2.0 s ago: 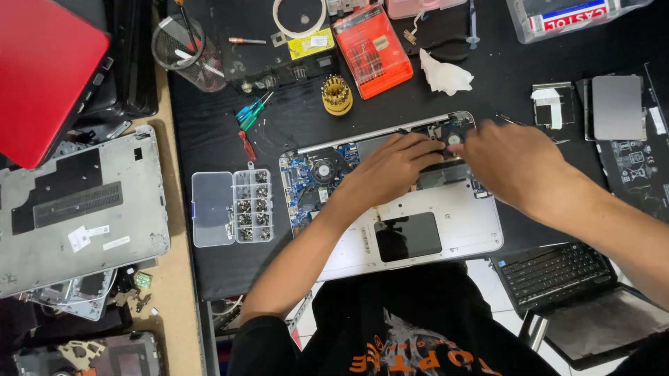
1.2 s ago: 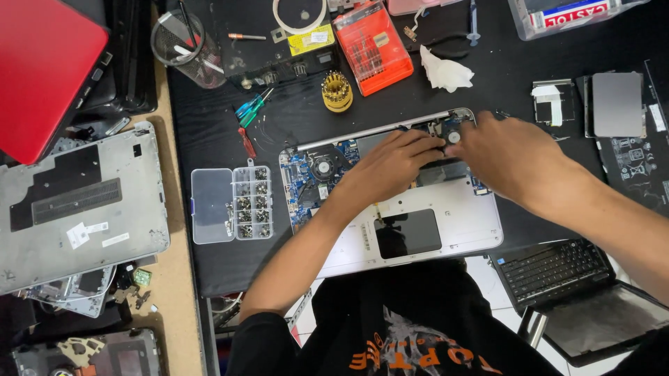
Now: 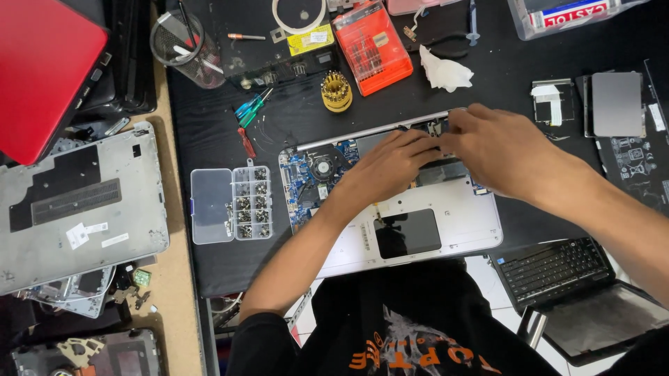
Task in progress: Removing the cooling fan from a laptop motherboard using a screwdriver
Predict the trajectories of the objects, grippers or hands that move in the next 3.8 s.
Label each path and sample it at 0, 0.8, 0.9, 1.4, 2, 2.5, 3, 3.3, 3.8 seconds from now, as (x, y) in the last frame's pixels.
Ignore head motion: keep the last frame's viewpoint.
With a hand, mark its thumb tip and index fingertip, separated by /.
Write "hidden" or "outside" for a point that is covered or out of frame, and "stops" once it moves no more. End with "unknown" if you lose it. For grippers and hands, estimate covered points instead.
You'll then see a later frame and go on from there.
yellow and black screwdriver: hidden (487, 144) (490, 146) (504, 158) (428, 184) (409, 195) (496, 137) (516, 133) (537, 88)
small metal screwdriver bit: hidden (461, 144) (461, 147) (462, 157) (390, 185) (369, 199) (455, 141) (471, 139) (491, 107)
left hand: (410, 167)/(439, 150) (413, 168)/(441, 152) (418, 167)/(442, 153) (435, 149)/(443, 149) (290, 188)/(302, 184) (203, 196)/(205, 186) (354, 184)/(355, 180) (422, 169)/(424, 163) (451, 142)/(458, 123)
right hand: (475, 150)/(445, 147) (477, 151)/(468, 138) (475, 157)/(467, 141) (484, 167)/(483, 153) (409, 191)/(404, 176) (392, 201)/(388, 190) (488, 138)/(516, 118) (524, 122)/(544, 130) (531, 85)/(556, 62)

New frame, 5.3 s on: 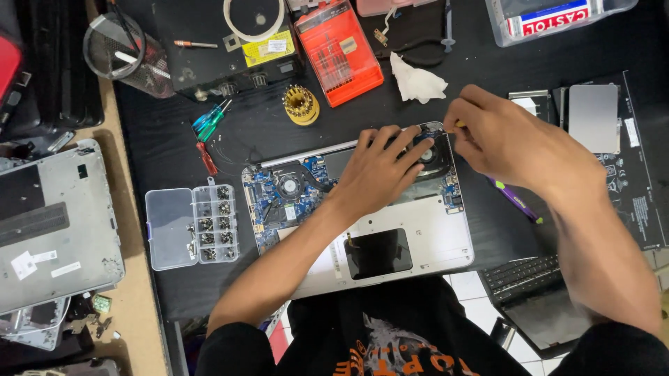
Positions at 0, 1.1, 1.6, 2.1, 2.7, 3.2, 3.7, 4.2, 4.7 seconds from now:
yellow and black screwdriver: (460, 124) (342, 112) (345, 113) (344, 116) (341, 116) (343, 114) (342, 114) (334, 107) (345, 122)
left hand: (421, 165)/(428, 141) (258, 106)/(252, 106) (286, 110)/(280, 106) (278, 108)/(284, 100) (272, 108)/(271, 99) (280, 110)/(279, 95) (290, 114)/(285, 96) (309, 117)/(266, 75) (313, 118)/(277, 72)
right hand: (457, 133)/(455, 137) (337, 114)/(337, 104) (341, 113)/(338, 105) (341, 117)/(337, 108) (340, 118)/(336, 107) (341, 114)/(337, 102) (342, 115)/(335, 100) (342, 114)/(328, 92) (331, 126)/(322, 102)

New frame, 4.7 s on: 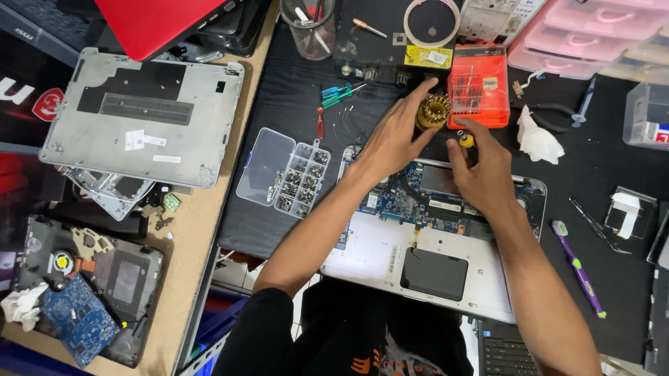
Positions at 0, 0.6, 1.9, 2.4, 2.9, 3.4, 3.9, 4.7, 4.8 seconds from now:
yellow and black screwdriver: (467, 143) (466, 145) (465, 144) (479, 144) (548, 173) (617, 206) (605, 196) (583, 192) (579, 190)
small metal screwdriver bit: hidden hidden (450, 134) (447, 131) (499, 182) (561, 204) (562, 193) hidden hidden
left hand: (437, 128)/(438, 76) (427, 114)/(435, 108) (442, 127)/(452, 124) (448, 135)/(453, 128) (490, 199)/(491, 191) (482, 226)/(486, 217) (476, 228)/(487, 217) (478, 228)/(483, 220) (481, 228)/(482, 220)
right hand: (452, 141)/(456, 118) (452, 143)/(456, 119) (453, 143)/(448, 130) (459, 144)/(479, 125) (552, 166)/(589, 161) (600, 197)/(652, 211) (588, 187)/(638, 199) (567, 182)/(604, 188) (568, 181)/(596, 185)

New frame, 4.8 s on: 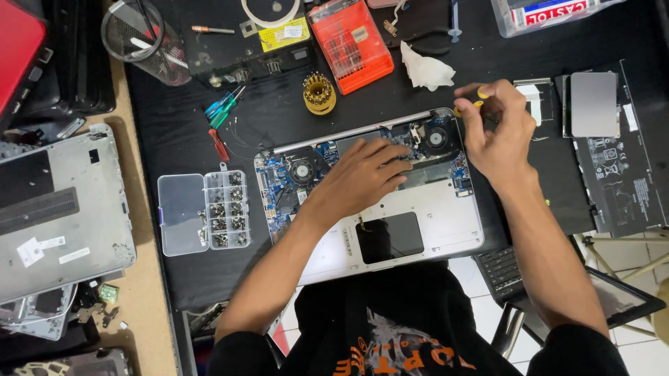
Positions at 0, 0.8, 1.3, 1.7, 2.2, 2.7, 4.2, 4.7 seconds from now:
yellow and black screwdriver: (474, 103) (476, 97) (477, 96) (481, 91) stops
right hand: (462, 99)/(485, 92) (469, 95)/(491, 85) (489, 87)/(484, 77) (499, 84)/(496, 72) (507, 72)/(494, 77) (501, 75)/(488, 65) (498, 74)/(485, 73) (510, 73)/(472, 80)

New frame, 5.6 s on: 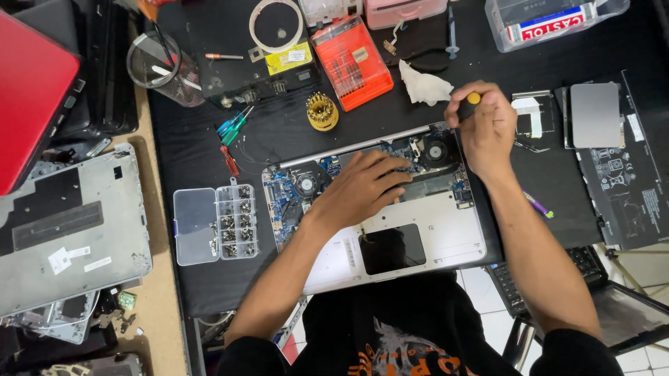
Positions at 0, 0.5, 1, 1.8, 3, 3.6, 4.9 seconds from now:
yellow and black screwdriver: (467, 107) (471, 104) (474, 101) (474, 104) (474, 101) (477, 98) (485, 99)
right hand: (497, 93)/(461, 98) (497, 98)/(479, 82) (471, 100)/(486, 87) (484, 94)/(493, 84) (499, 97)/(486, 78) (503, 92)/(483, 83) (514, 89)/(486, 86)

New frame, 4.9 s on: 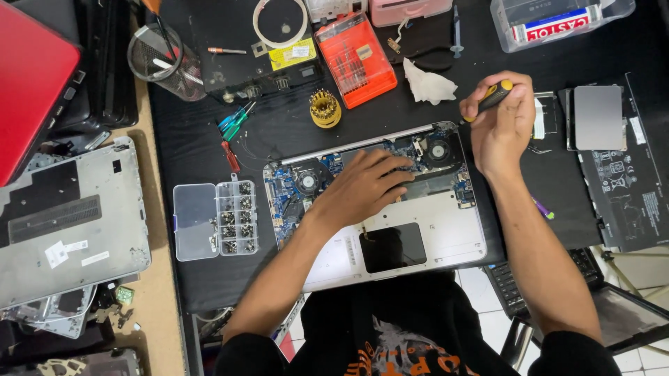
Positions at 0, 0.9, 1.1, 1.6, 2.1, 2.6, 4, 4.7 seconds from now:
yellow and black screwdriver: (490, 98) (485, 102) (487, 101) (482, 100) (482, 100) (484, 101) (483, 106) (475, 103)
right hand: (520, 88)/(491, 85) (518, 91)/(482, 86) (504, 93)/(498, 83) (503, 92)/(498, 81) (515, 90)/(496, 79) (519, 89)/(498, 80) (523, 93)/(488, 89) (498, 96)/(485, 86)

